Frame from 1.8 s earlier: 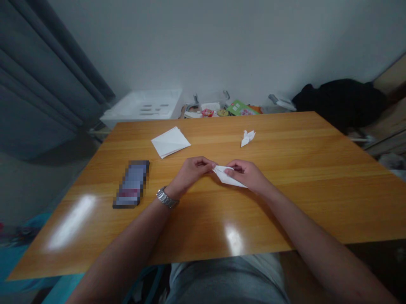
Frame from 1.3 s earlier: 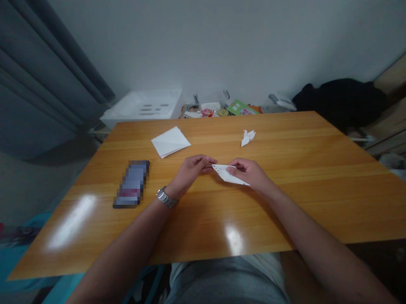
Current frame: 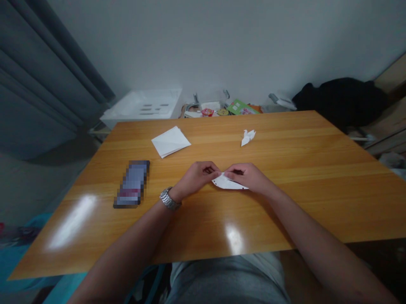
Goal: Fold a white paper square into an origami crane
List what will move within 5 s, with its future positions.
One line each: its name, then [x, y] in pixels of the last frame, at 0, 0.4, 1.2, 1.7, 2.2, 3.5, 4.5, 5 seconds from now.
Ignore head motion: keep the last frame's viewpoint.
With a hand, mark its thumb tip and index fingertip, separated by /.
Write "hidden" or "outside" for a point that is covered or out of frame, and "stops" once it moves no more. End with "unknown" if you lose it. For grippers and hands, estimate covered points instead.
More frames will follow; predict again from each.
partly folded white paper with punched holes: [228, 181] [228, 178] [225, 182] [222, 177] [220, 182] [215, 170] [222, 167] [223, 169]
left hand: [221, 174]/[219, 176] [219, 169]/[218, 171] [222, 174]/[223, 175] [221, 170]/[220, 171] [224, 173]/[224, 176] [215, 162]/[214, 163] [218, 166]/[210, 159] [214, 166]/[216, 165]
right hand: [225, 174]/[224, 178] [228, 172]/[225, 175] [227, 176]/[226, 177] [232, 168]/[230, 167] [231, 169]/[228, 174] [228, 166]/[223, 169] [225, 172]/[223, 164] [227, 169]/[221, 168]

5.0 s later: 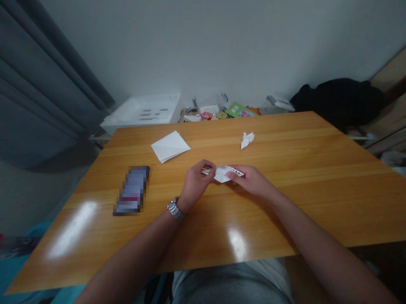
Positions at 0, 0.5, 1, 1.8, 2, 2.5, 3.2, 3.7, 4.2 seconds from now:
right hand: [227, 173]/[222, 172] [229, 170]/[223, 174] [230, 169]/[221, 168] [228, 172]/[224, 168] [228, 174]/[224, 168] [227, 177]/[222, 169] [230, 169]/[224, 165] [232, 166]/[230, 161] [232, 166]/[229, 156]

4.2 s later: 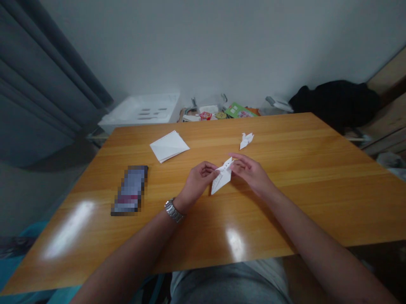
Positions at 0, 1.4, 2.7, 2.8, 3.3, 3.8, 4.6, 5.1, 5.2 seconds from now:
left hand: [220, 171]/[217, 171] [226, 177]/[222, 179] [224, 173]/[222, 176] [224, 174]/[222, 176] [222, 172]/[222, 174] [223, 172]/[221, 172] [221, 171]/[218, 169] stops
right hand: [231, 166]/[228, 156] [227, 172]/[226, 171] [231, 164]/[225, 172] [229, 167]/[225, 172] [230, 167]/[227, 170] [233, 161]/[231, 165] [223, 177]/[225, 184] [225, 172]/[222, 180] [225, 172]/[223, 180]

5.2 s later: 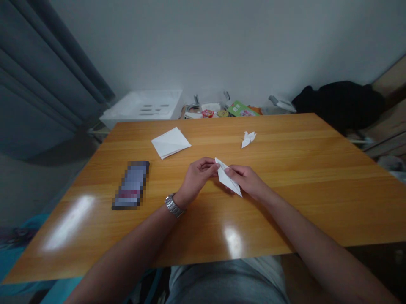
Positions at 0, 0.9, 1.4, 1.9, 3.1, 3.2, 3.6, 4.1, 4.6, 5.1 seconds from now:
partly folded white paper with punched holes: [228, 178] [228, 181] [229, 182] [229, 183] [229, 182] [227, 180] [226, 178] [224, 176] [221, 172] [223, 170]
left hand: [220, 165]/[219, 165] [222, 165]/[220, 166] [222, 166]/[220, 167] [221, 166]/[221, 168] [221, 165]/[219, 169] [219, 163]/[217, 167] [218, 162]/[216, 166] [219, 165]/[216, 169] [215, 161]/[212, 168] [212, 163]/[216, 167]

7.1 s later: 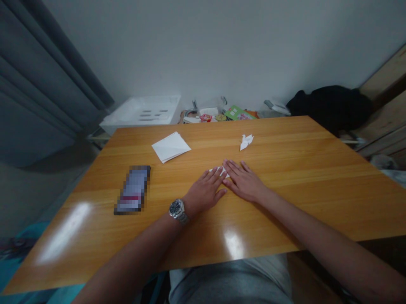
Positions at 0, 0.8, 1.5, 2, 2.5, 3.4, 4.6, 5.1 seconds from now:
left hand: [227, 191]/[228, 174] [225, 183]/[227, 174] [223, 181]/[224, 176] [224, 179]/[223, 177] [222, 175]/[221, 176] [221, 173]/[221, 174] stops
right hand: [224, 181]/[222, 165] [233, 172]/[228, 165] [228, 179]/[224, 177] [227, 177]/[225, 178] [227, 173]/[226, 176] [227, 172]/[226, 174] [225, 173]/[223, 168] [229, 172]/[225, 168]

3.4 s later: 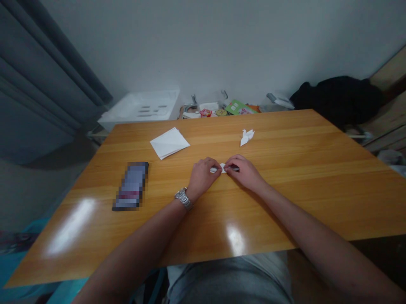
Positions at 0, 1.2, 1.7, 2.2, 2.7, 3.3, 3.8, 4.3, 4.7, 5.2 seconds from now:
left hand: [220, 169]/[220, 170] [219, 169]/[220, 168] [218, 170]/[220, 166] [220, 172]/[222, 169] [223, 182]/[227, 172] [223, 179]/[222, 168] [215, 174]/[221, 166] [220, 175]/[221, 170] stops

